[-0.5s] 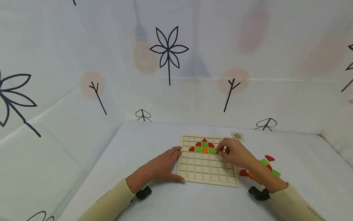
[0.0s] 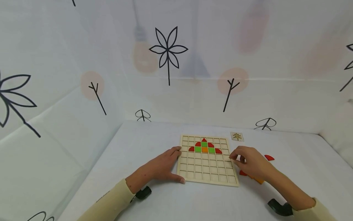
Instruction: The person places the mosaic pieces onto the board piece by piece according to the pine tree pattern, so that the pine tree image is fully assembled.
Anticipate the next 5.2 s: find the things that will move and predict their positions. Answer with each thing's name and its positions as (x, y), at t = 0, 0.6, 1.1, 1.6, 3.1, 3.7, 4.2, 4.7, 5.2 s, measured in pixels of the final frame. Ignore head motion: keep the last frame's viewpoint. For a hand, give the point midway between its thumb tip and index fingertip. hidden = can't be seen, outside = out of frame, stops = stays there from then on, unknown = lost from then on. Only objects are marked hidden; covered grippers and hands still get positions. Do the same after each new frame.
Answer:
red quarter-circle mosaic piece: (243, 173) (243, 173) (243, 172) (241, 170) (216, 157) (212, 156) stops
right hand: (236, 162) (244, 172) (245, 173) (245, 173) (221, 158) (217, 155) (217, 155) (218, 156) (227, 160)

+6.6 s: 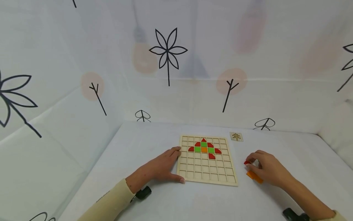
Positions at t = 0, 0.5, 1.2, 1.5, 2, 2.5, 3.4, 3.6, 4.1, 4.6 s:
red quarter-circle mosaic piece: (248, 163) (248, 162) (244, 160) (233, 157) (216, 155) (203, 156) (198, 155) stops
right hand: (252, 166) (252, 165) (247, 164) (236, 160) (221, 155) (208, 157) (203, 155) stops

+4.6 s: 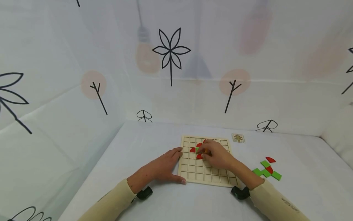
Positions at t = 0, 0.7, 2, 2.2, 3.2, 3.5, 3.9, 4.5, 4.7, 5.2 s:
green square mosaic piece: (265, 164) (265, 164) (265, 164) (266, 164) (264, 164) (264, 164) (263, 164) (246, 159) (236, 157) (222, 156)
right hand: (206, 156) (232, 152) (270, 165) (270, 166) (269, 166) (269, 165) (268, 166) (250, 161) (241, 159) (226, 156)

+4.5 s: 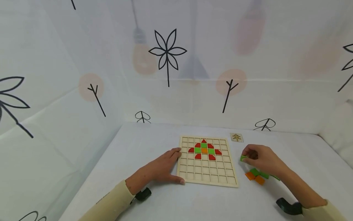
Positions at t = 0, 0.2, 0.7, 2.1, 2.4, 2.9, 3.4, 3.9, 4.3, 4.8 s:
green square mosaic piece: (244, 158) (234, 157) (220, 156) (205, 156) stops
right hand: (248, 160) (239, 159) (224, 155) (210, 155) (210, 156) (213, 154) (232, 155) (249, 160) (267, 156) (276, 158)

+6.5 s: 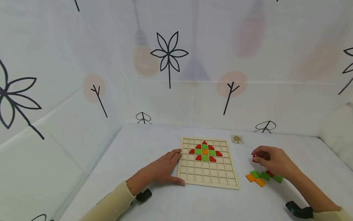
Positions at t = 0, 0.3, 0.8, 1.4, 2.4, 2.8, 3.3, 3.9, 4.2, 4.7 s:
red quarter-circle mosaic piece: (255, 159) (247, 160) (234, 163) (223, 165) stops
right hand: (259, 159) (251, 160) (237, 163) (226, 164) (223, 166) (224, 167) (230, 167) (250, 164) (262, 159) (269, 162)

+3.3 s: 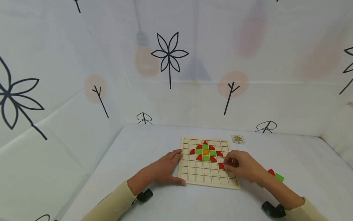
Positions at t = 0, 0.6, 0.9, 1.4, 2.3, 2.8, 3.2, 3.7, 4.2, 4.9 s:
red quarter-circle mosaic piece: (271, 172) (271, 172) (271, 172) (271, 172) (270, 172) (270, 170) (267, 165) (251, 162) (231, 163) (207, 162)
right hand: (230, 167) (251, 164) (263, 159) (269, 162) (276, 171) (275, 171) (271, 168) (253, 166) (234, 165) (212, 163)

